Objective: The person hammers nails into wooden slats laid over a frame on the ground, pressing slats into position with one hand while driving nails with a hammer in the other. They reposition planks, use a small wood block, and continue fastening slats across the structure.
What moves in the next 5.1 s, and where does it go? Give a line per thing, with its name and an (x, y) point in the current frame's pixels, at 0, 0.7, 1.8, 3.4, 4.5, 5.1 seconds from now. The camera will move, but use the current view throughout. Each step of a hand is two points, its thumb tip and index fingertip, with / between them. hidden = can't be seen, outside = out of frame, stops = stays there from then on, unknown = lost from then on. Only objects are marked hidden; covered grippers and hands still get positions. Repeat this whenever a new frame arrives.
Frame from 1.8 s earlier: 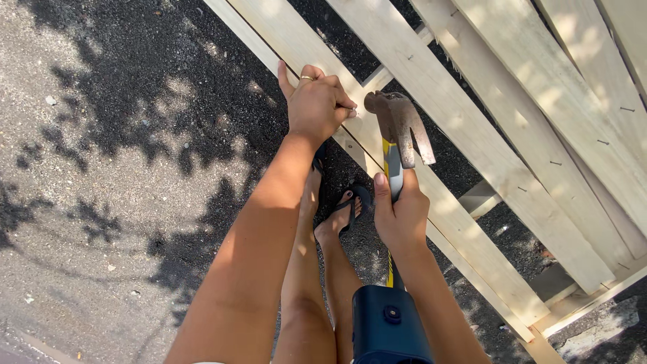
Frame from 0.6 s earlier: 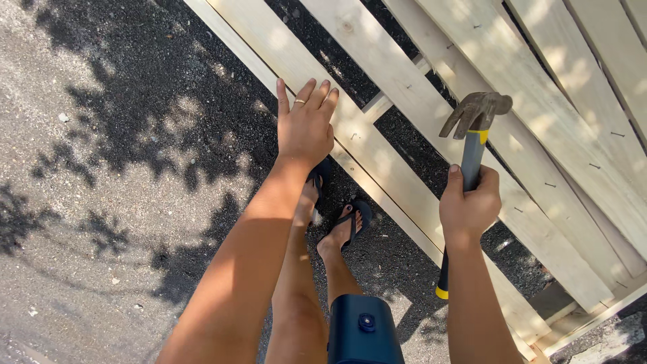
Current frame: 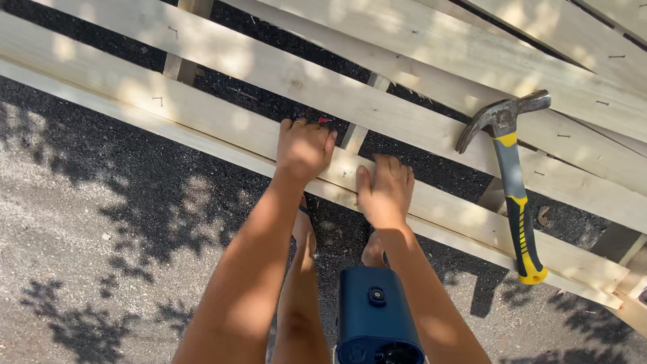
left hand: (333, 134)/(323, 142) (332, 153)/(322, 151) (333, 173)/(339, 154) (340, 165)/(336, 155) (336, 172)/(338, 148) (336, 178)/(341, 151)
right hand: (364, 170)/(376, 156) (371, 172)/(371, 172) (359, 177)/(364, 164) (353, 193)/(357, 182) (354, 187)/(370, 161) (367, 179)/(378, 159)

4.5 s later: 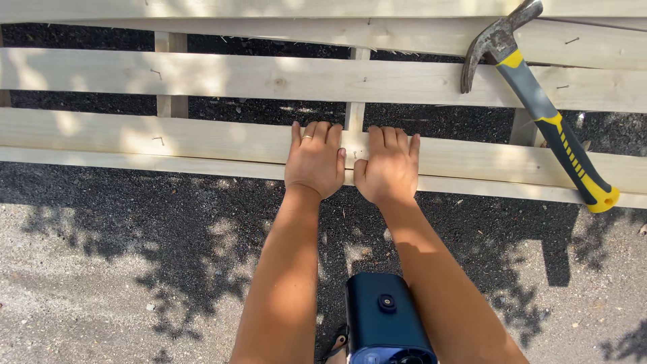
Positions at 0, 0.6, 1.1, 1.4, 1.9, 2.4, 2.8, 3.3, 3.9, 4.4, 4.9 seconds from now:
claw hammer with yellow and grey handle: (536, 101) (536, 101) (536, 101) (536, 101) (536, 101) (534, 87) (522, 101) (380, 120) (249, 39) (363, 126) (409, 154)
left hand: (341, 152)/(336, 127) (343, 158)/(340, 130) (341, 146)/(338, 127) (335, 147)/(333, 132) (334, 144)/(329, 128) (331, 139)/(326, 126) (331, 141)/(326, 126) (345, 148)/(335, 127) outside outside outside
right hand: (364, 161)/(372, 129) (375, 149)/(380, 126) (373, 156)/(379, 138) (369, 161)/(377, 141) (372, 157)/(378, 136) (502, 123)/(536, 88) (503, 100)/(526, 109) (358, 129)/(360, 123) (199, 28)/(204, 26) (320, 124)/(326, 119) (378, 141)/(386, 139)

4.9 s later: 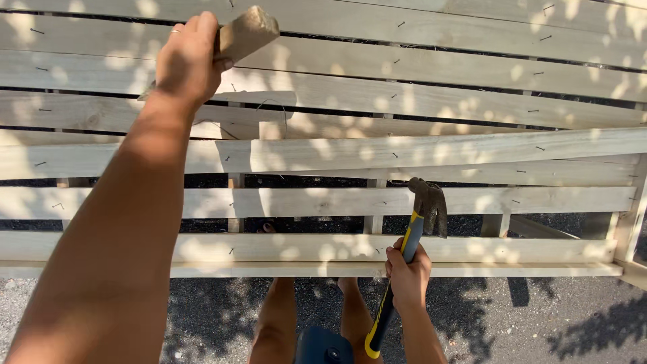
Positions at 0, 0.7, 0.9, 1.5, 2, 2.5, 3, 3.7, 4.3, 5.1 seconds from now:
claw hammer with yellow and grey handle: (407, 248) (454, 254) (449, 244) (442, 206) (419, 210) (432, 228) (410, 225) (416, 241) stops
short wood block: (217, 53) (349, 189) (347, 190) (335, 187) (337, 194) (306, 171) (306, 171) (306, 171) (306, 171) (347, 184)
left hand: (231, 54)/(217, 30) (369, 196)/(355, 178) (366, 189)/(352, 184) (359, 191)/(341, 183) (342, 175)/(348, 172) (280, 245)/(298, 249) (335, 244)/(330, 239) (300, 259)/(297, 247) (311, 196)/(300, 181) (334, 250)/(318, 230)
right hand: (390, 250)/(395, 250) (434, 256)/(438, 255) (429, 248)/(433, 245) (423, 198)/(424, 201) (407, 206)/(417, 212) (413, 227)/(419, 227) (400, 222)/(408, 216) (325, 261)/(328, 252) (327, 208)/(334, 196) (348, 219)/(361, 212)

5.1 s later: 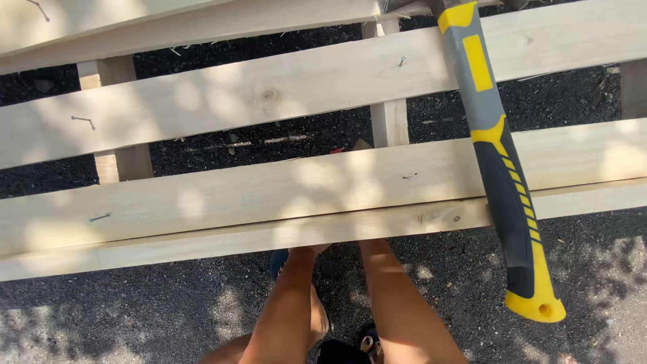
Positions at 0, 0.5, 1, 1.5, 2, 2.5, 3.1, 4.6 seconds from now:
claw hammer with yellow and grey handle: (487, 121) (487, 121) (487, 121) (487, 121) (453, 114) hidden hidden hidden
short wood block: (359, 148) (471, 349) (455, 31) (408, 71) (390, 105) (398, 111) (388, 114) (389, 112)
left hand: (344, 226)/(316, 201) (340, 286)/(338, 285) (352, 128)/(350, 105) outside outside outside outside outside
right hand: (354, 170)/(373, 155) outside outside outside (425, 144)/(447, 131) outside unknown

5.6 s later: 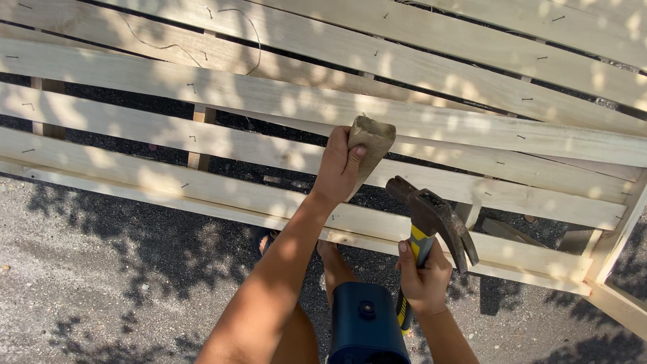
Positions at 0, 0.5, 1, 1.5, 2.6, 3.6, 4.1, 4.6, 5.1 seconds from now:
claw hammer with yellow and grey handle: (419, 248) (363, 252) (348, 265) (357, 259) (488, 122) (455, 95) (449, 123) (375, 266) (396, 233)
short wood block: (365, 157) (367, 152) (372, 151) (374, 153) (359, 136) (361, 144) (367, 141) (369, 154) (358, 164)
left hand: (363, 142)/(358, 134) (372, 135)/(364, 127) (374, 137)/(366, 124) (373, 145)/(366, 130) (366, 101)/(361, 102) (361, 115)/(360, 115) (394, 155)/(357, 125) (383, 170)/(355, 148) (377, 180)/(350, 156)
right hand: (400, 242)/(404, 244) (352, 253)/(358, 252) (332, 259)/(339, 259) (343, 256)/(353, 254) (467, 88)/(466, 103) (430, 74)/(435, 92) (427, 116)/(446, 118) (362, 256)/(366, 254) (386, 207)/(392, 215)

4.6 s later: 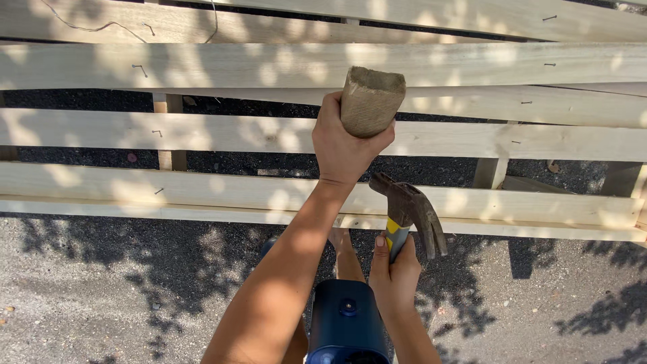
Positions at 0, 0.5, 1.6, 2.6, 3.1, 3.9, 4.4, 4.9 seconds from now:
claw hammer with yellow and grey handle: (396, 243) (416, 199) (461, 113) (462, 10) (451, 89) (367, 259) (364, 255) (427, 171)
short wood block: (369, 109) (357, 121) (332, 97) (353, 94) (351, 104) (362, 101) stops
left hand: (389, 126)/(351, 105) (384, 138)/(346, 115) (363, 78)/(326, 63) (375, 95)/(339, 75) (373, 97)/(334, 74) (349, 161)/(325, 171) (348, 169)/(320, 174) (337, 167)/(317, 173)
right hand: (380, 233)/(384, 231) (399, 169)/(409, 179) (439, 92)/(455, 103) outside/(428, 20) (423, 43)/(427, 65) (356, 246)/(362, 245) (349, 248)/(358, 246) (416, 166)/(433, 164)

